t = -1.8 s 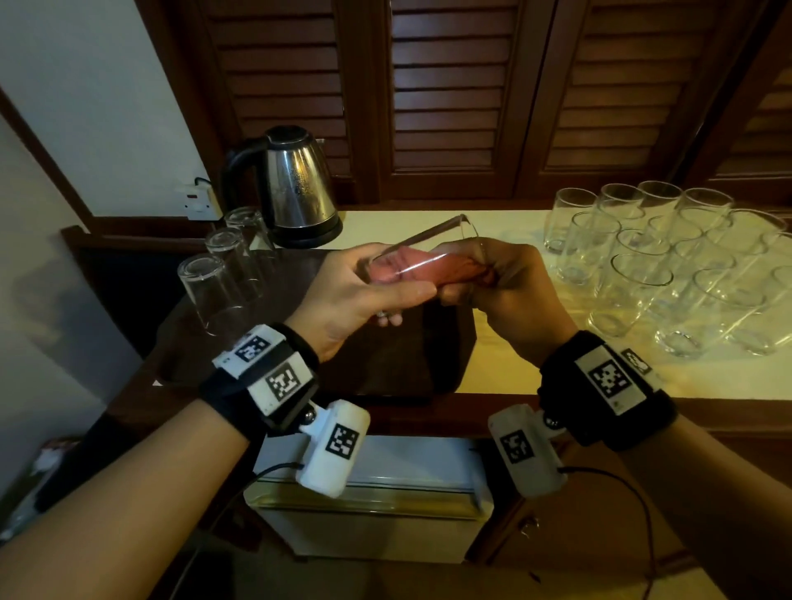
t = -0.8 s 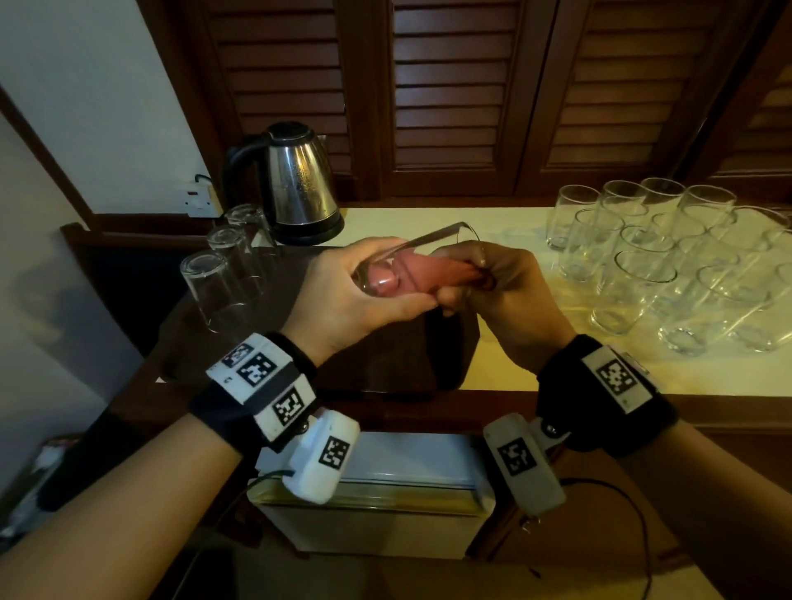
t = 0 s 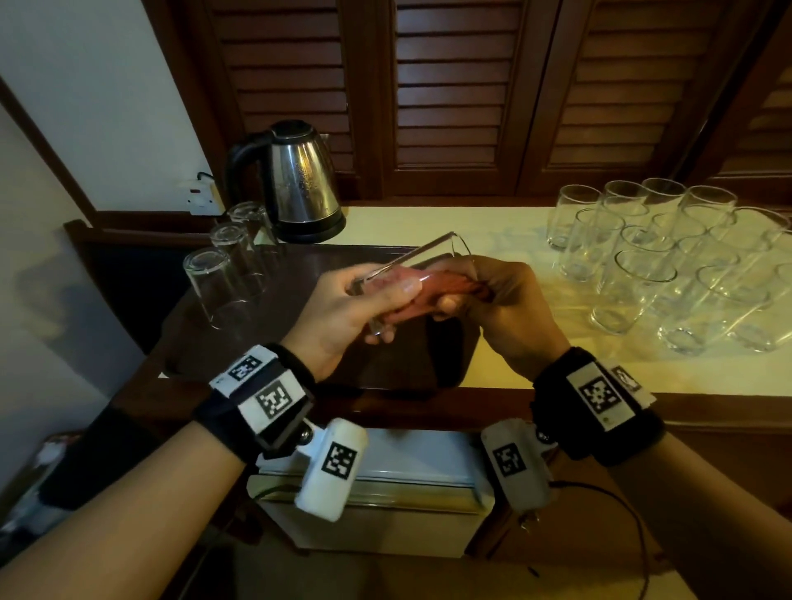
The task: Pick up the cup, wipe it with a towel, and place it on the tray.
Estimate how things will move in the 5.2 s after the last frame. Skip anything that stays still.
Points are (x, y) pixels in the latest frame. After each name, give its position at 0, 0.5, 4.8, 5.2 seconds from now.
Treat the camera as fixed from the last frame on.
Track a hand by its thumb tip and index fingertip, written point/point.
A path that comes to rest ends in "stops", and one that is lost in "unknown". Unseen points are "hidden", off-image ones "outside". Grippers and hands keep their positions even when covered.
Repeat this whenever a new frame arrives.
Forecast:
red towel: (427, 292) (423, 270) (647, 362) (435, 259)
clear drinking glass: (415, 280) (408, 261) (196, 321) (196, 321)
clear drinking glass: (592, 244) (592, 244) (555, 219) (390, 263)
left hand: (417, 291)/(413, 275) (409, 264)/(404, 264) (545, 219)/(527, 171) (393, 247)/(399, 238)
right hand: (435, 297)/(428, 265) (419, 286)/(416, 249) (654, 380)/(641, 334) (419, 284)/(431, 222)

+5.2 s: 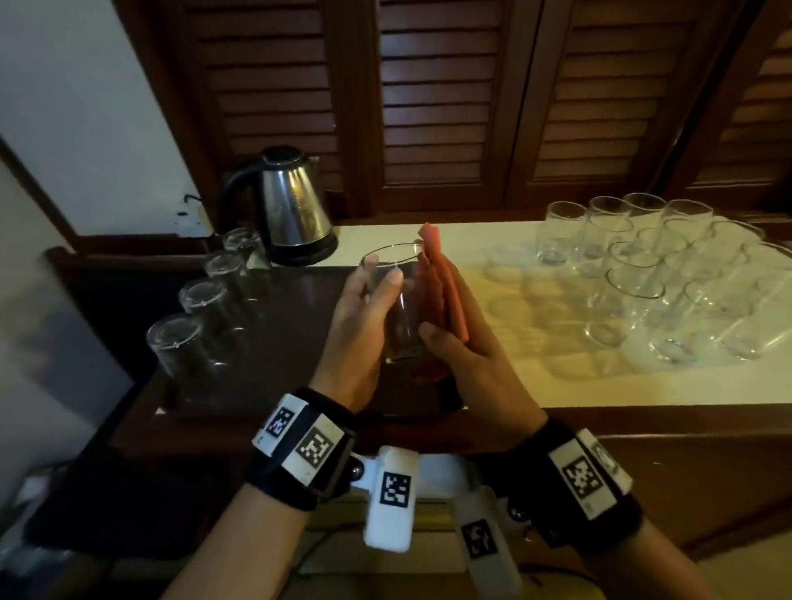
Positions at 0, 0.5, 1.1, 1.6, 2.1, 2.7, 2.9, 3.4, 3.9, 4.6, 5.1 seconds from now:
red towel: (439, 291) (425, 328) (443, 327) (446, 324) (450, 326) (446, 319) (448, 326) (447, 327) (451, 331) (443, 332) (446, 347)
clear drinking glass: (398, 301) (397, 299) (415, 306) (421, 303) (422, 303) (417, 309) (418, 309) (419, 309) (422, 308) (414, 314) (418, 324)
left hand: (396, 278)/(400, 267) (408, 266)/(394, 253) (427, 271)/(397, 252) (425, 273)/(415, 260) (427, 274)/(408, 261) (422, 281)/(375, 244) (432, 270)/(375, 252) (424, 271)/(401, 263) (420, 275)/(399, 269) (435, 285)/(404, 275) (428, 292)/(431, 294)
right hand: (426, 316)/(433, 253) (426, 289)/(395, 278) (450, 284)/(413, 281) (461, 281)/(415, 280) (467, 282)/(420, 275) (456, 279)/(434, 251) (456, 279)/(419, 266) (463, 278)/(417, 272) (461, 285)/(419, 279) (452, 291)/(421, 276) (457, 297)/(418, 290)

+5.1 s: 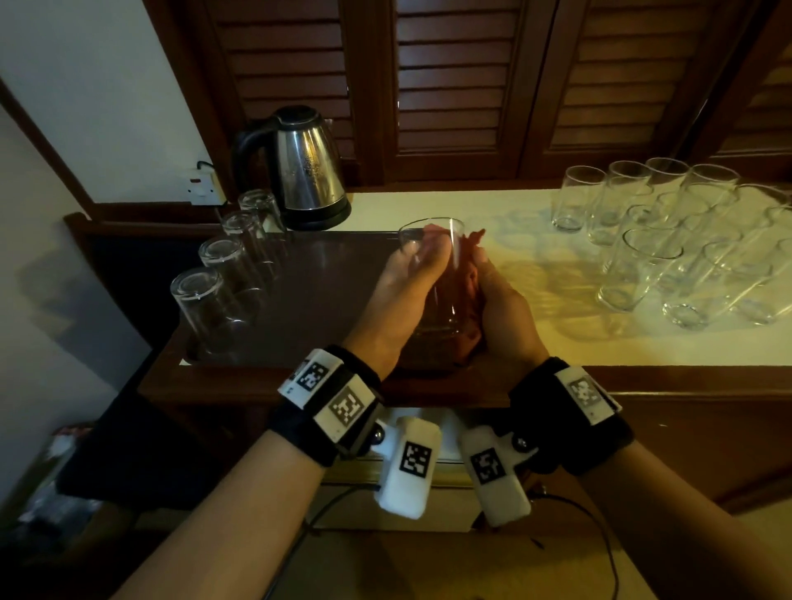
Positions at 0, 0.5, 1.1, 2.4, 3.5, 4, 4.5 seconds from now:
red towel: (460, 299) (459, 299) (465, 325) (465, 249) (482, 242) (446, 270) (440, 263)
clear drinking glass: (433, 276) (430, 271) (430, 269) (413, 263) (407, 291) (401, 284) (410, 280)
left hand: (444, 243)/(446, 248) (446, 221)/(427, 242) (444, 236)/(446, 256) (447, 297)/(402, 227) (435, 299)/(423, 251) (430, 299)/(423, 259) (442, 298)/(442, 256)
right hand: (473, 249)/(433, 244) (471, 244)/(426, 252) (469, 258)/(418, 279) (466, 235)/(450, 214) (508, 216)/(484, 202) (462, 281)/(423, 259) (476, 256)/(465, 225)

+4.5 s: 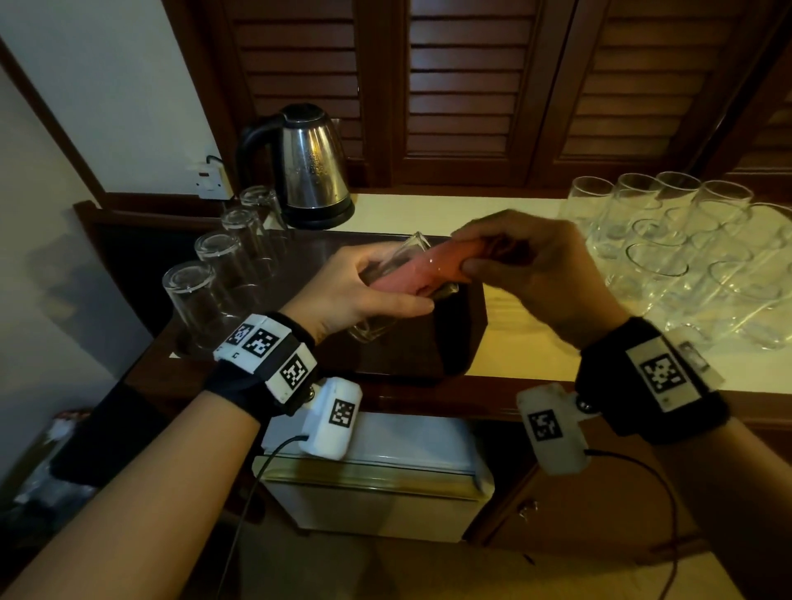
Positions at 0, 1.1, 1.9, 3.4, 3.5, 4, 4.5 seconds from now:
red towel: (431, 268) (422, 270) (431, 257) (413, 266) (414, 268) (414, 260) (417, 265)
clear drinking glass: (398, 285) (425, 262) (427, 248) (415, 258) (416, 263) (411, 252) (416, 259)
left hand: (429, 305)/(433, 262) (427, 308)/(419, 227) (434, 281)/(417, 220) (415, 298)/(403, 224) (415, 301)/(404, 228) (420, 284)/(399, 221) (419, 292)/(402, 231)
right hand: (468, 263)/(457, 232) (433, 284)/(437, 250) (439, 277)/(440, 248) (422, 279)/(426, 258) (423, 281)/(430, 263) (433, 259)/(429, 252) (433, 271)/(433, 252)

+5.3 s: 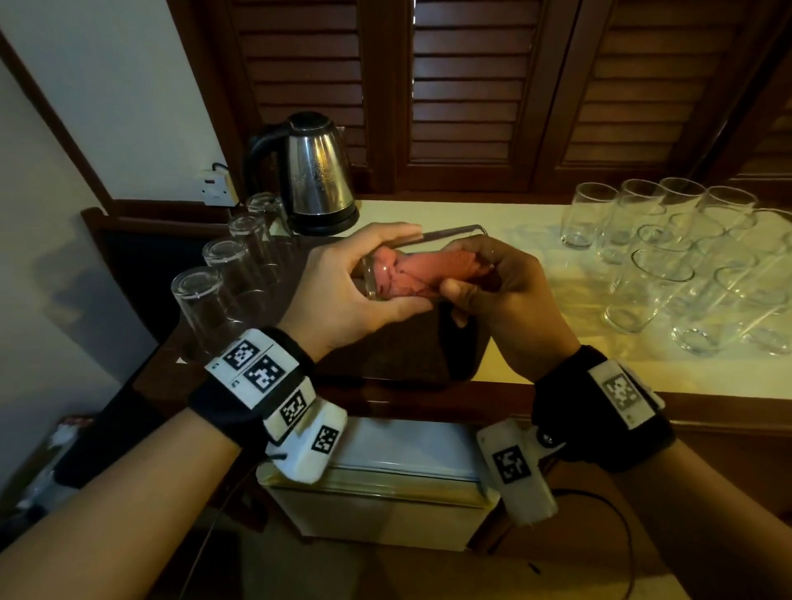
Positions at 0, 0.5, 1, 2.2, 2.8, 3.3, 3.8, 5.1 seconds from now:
clear drinking glass: (424, 264) (422, 281) hidden hidden hidden (309, 226) stops
left hand: (432, 305)/(421, 227) (417, 322)/(414, 246) unknown
right hand: (445, 280)/(444, 260) (437, 284)/(435, 277) unknown

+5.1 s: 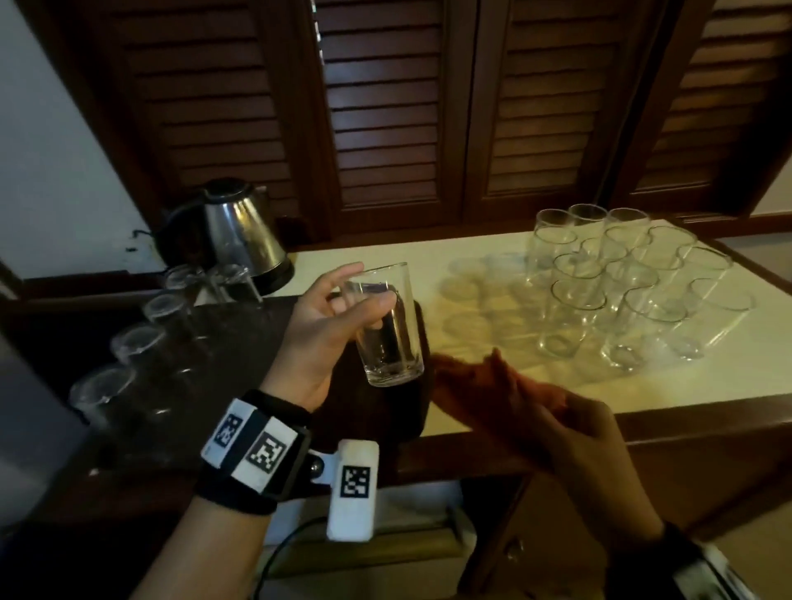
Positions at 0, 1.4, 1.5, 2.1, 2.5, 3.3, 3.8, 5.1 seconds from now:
red towel: hidden (378, 409) (386, 402) (388, 388) (397, 400) (399, 402) (397, 393) (400, 409)
clear drinking glass: hidden (360, 383) (368, 380) (366, 380) (380, 379) (383, 368) (381, 378) (380, 391)

